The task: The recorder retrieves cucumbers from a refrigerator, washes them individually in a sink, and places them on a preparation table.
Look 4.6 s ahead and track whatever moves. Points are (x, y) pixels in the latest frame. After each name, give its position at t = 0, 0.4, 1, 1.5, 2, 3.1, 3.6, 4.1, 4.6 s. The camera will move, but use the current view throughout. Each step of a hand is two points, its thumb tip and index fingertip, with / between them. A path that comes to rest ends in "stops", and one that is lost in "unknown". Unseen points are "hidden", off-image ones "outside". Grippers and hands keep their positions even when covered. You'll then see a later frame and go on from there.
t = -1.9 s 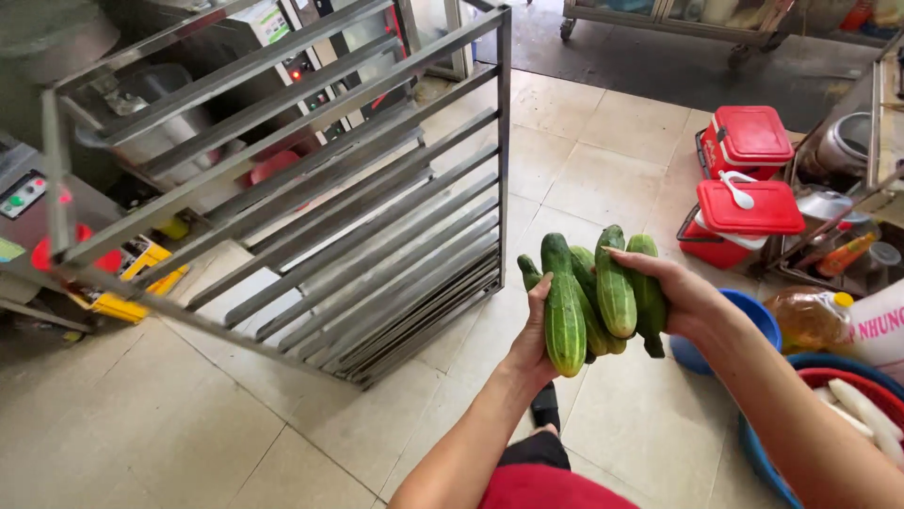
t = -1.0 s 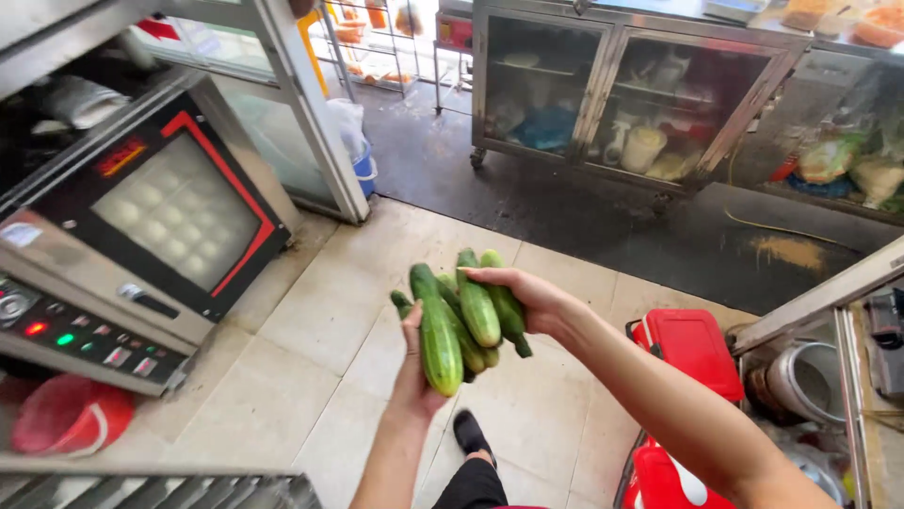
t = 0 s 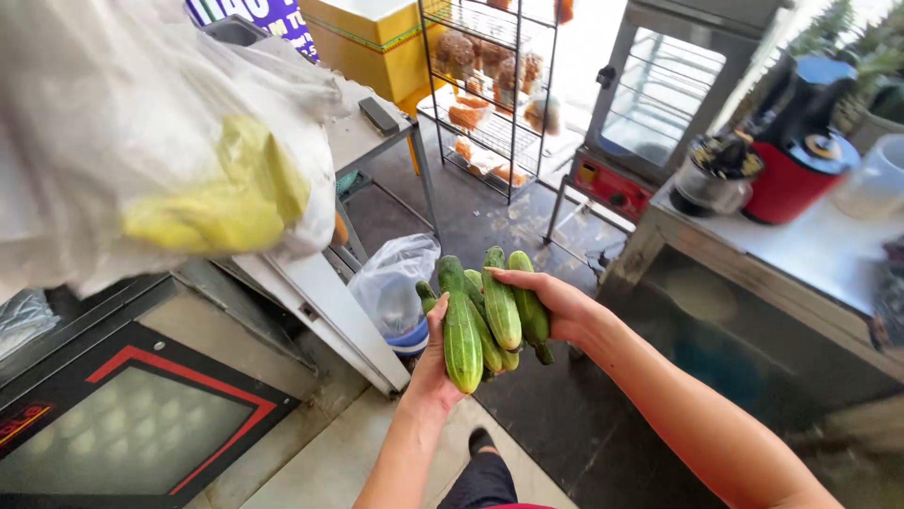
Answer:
bunch of green cucumbers: (486, 314) (452, 109) (419, 16) outside outside (223, 17) (232, 34) (246, 68) (248, 75)
left hand: (435, 296)/(480, 290) (415, 93)/(447, 95) (397, 4)/(411, 11) outside outside (213, 8)/(220, 26) (227, 29)/(233, 60) (242, 74)/(239, 88) (236, 77)/(236, 88)
right hand: (496, 271)/(478, 286) (452, 80)/(442, 97) outside/(408, 15) outside outside (213, 8)/(218, 29) (219, 23)/(226, 39) (230, 58)/(225, 64) (191, 36)/(169, 30)

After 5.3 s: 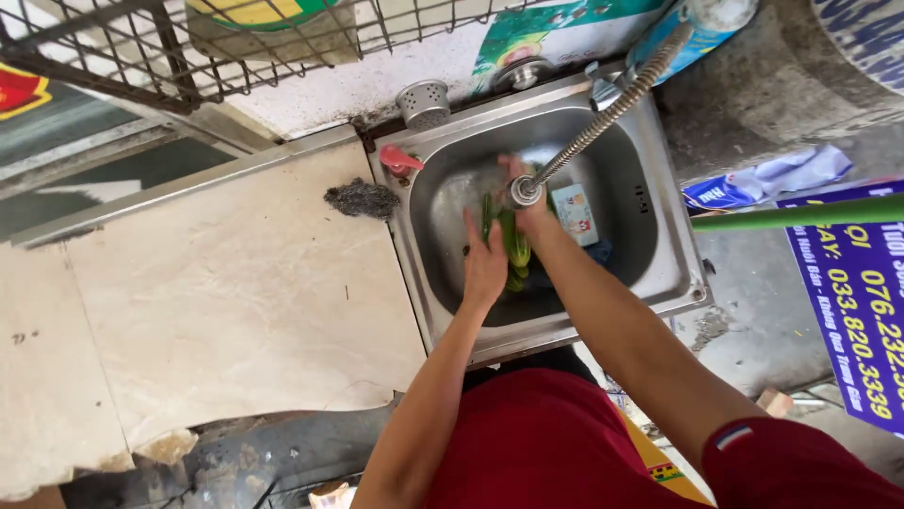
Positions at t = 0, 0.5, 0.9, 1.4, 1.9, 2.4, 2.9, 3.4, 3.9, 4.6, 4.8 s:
slender dark green cucumber: (501, 226) (483, 213) (516, 220) (518, 224) (504, 211) (485, 204) (527, 228) (514, 232) (513, 197) (467, 208) (346, 233)
light green cucumber with dark stub: hidden hidden hidden hidden hidden hidden hidden hidden hidden (530, 178) (511, 189)
left hand: (489, 218)/(474, 210) (461, 205)/(493, 223) (499, 194)/(506, 189) (498, 208)/(509, 229) (484, 208)/(499, 233) (480, 202)/(486, 213) (519, 193)/(524, 198) (502, 209)/(515, 250) (501, 180)/(523, 188) (471, 225)/(454, 195) (361, 259)/(334, 233)
right hand: (507, 164)/(496, 166) (503, 176)/(473, 192) (509, 217)/(509, 198) (529, 180)/(537, 169) (516, 162)/(508, 173) (496, 180)/(483, 182) (543, 222)/(535, 214) (522, 197)/(528, 175) (513, 208)/(518, 195) (519, 197)/(524, 191) (520, 203)/(526, 194)

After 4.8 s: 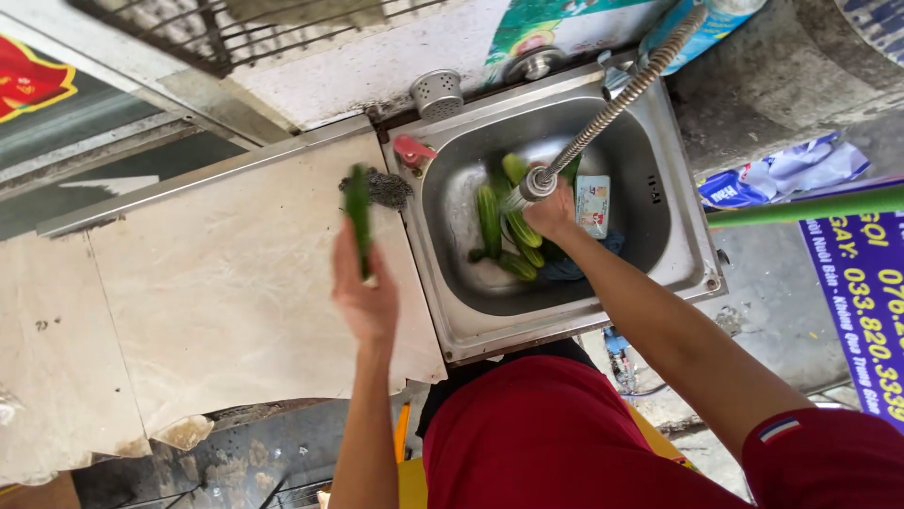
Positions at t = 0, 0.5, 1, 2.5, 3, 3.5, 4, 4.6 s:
slender dark green cucumber: (359, 219) (290, 242) stops
light green cucumber with dark stub: (520, 181) (494, 197) (541, 207) (520, 216) (521, 201) (507, 213) (502, 192) (345, 235)
green cucumber with pale tip: (572, 177) (572, 177) (572, 177) (572, 177) (572, 177) (572, 177) (572, 177) (551, 198)
left hand: (374, 243)/(348, 217) (492, 202)/(470, 193) (516, 183)/(531, 204) (511, 168)/(525, 182) (498, 184)/(503, 200) (500, 194)/(508, 228) (484, 193)/(499, 221) (365, 241)/(337, 238)
right hand: (529, 194)/(535, 186) (509, 186)/(500, 203) (541, 205)/(543, 187) (534, 213)/(534, 206) (536, 176)/(562, 161) (506, 190)/(525, 162) (499, 180)/(505, 173) (546, 194)/(575, 182)

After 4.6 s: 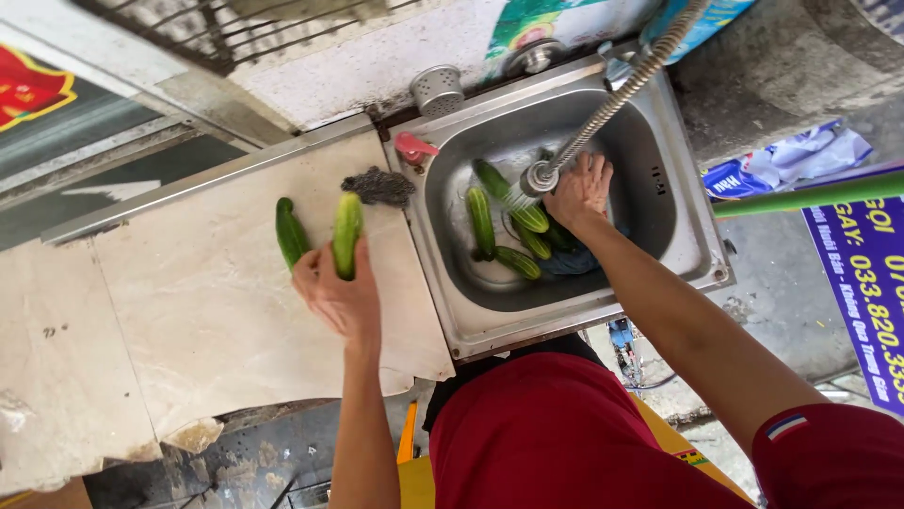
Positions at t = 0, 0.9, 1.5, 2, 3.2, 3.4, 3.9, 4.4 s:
light green cucumber with dark stub: (346, 236) (307, 248) stops
green cucumber with pale tip: (550, 196) (527, 222) (521, 186) (511, 197) (514, 175) (520, 182) (526, 195) (505, 208)
left hand: (366, 242)/(338, 239) (515, 166)/(526, 176) (496, 194)/(511, 207) (490, 196)/(498, 199) (509, 175)/(515, 182) (512, 165)/(535, 178) (516, 186)/(534, 200) (507, 212)/(486, 210)
right hand: (548, 189)/(576, 176) (529, 212)/(529, 187) (505, 180)/(516, 161) (497, 185)/(513, 160) (520, 192)/(510, 182) (529, 199)/(533, 190) (524, 182)/(540, 156) (500, 172)/(498, 178)

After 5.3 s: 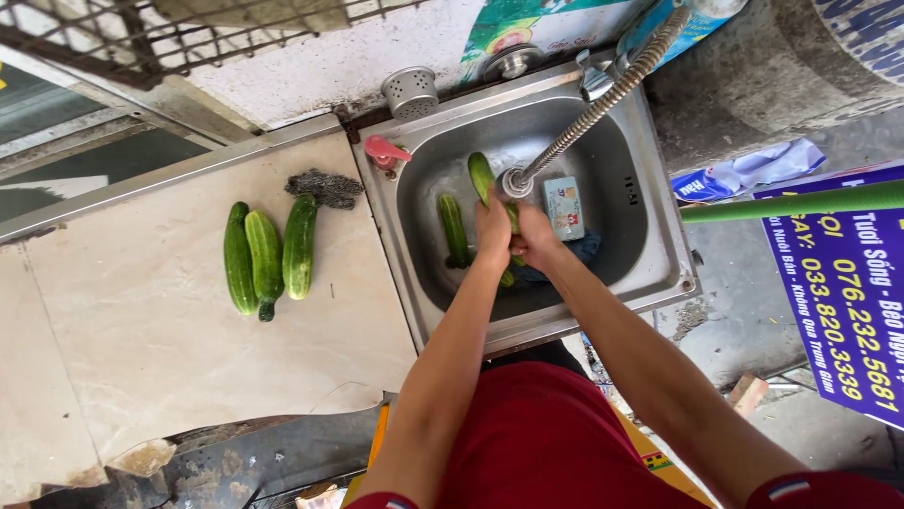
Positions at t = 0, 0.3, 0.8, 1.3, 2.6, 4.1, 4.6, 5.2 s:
large striped green cucumber: (492, 194) (513, 229) (506, 226) (497, 227) (471, 194) (478, 195) (486, 195) (529, 200)
left hand: (492, 186)/(495, 195) (482, 164)/(489, 174) (471, 170)/(488, 186) (486, 205)/(488, 210) (447, 207)/(456, 199) (462, 207)/(473, 203) (474, 174)/(471, 173) (513, 183)/(529, 204)
right hand: (516, 193)/(506, 210) (527, 213)/(512, 230) (519, 225)/(517, 213) (483, 192)/(496, 176) (481, 189)/(490, 147) (473, 172)/(489, 151) (485, 204)/(482, 191) (539, 159)/(551, 144)

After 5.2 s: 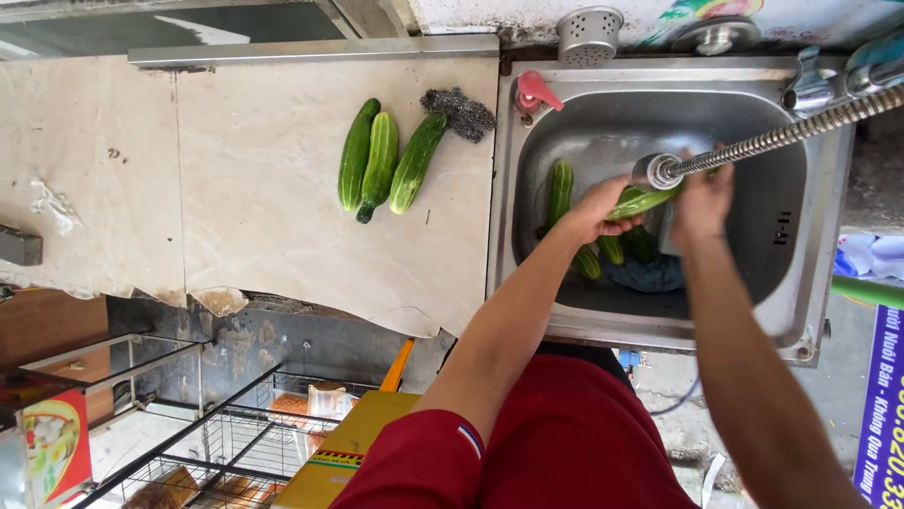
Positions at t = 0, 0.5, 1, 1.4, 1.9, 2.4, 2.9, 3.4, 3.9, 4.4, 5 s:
large striped green cucumber: (643, 198) (586, 185) (289, 149) (321, 160) stops
striped green cucumber: (559, 194) (559, 194) (552, 188) (610, 164) (616, 190) (612, 180) (618, 185) (621, 194) (625, 191) (572, 171) (330, 128)
small curved green cucumber: (585, 259) (585, 259) (585, 259) (585, 259) (585, 259) (585, 259) (585, 259) (585, 259) (585, 259) (585, 259) (605, 163)
left hand: (634, 174)/(640, 201) (595, 202)/(579, 175) (308, 174)/(281, 164) (493, 179)/(487, 156) (608, 147)/(600, 141) (587, 139)/(595, 143) (597, 140)/(617, 160) (613, 174)/(617, 194) (620, 169)/(612, 181) (562, 182)/(550, 165) (387, 159)/(375, 140)
right hand: (679, 157)/(698, 145) (597, 142)/(594, 151) (539, 208)/(577, 162) (627, 170)/(619, 152) (610, 196)/(607, 191) (626, 188)/(614, 188) (613, 215)/(612, 174) (650, 181)/(674, 160) (658, 127)/(643, 141) (600, 168)/(595, 180) (613, 163)/(606, 175)

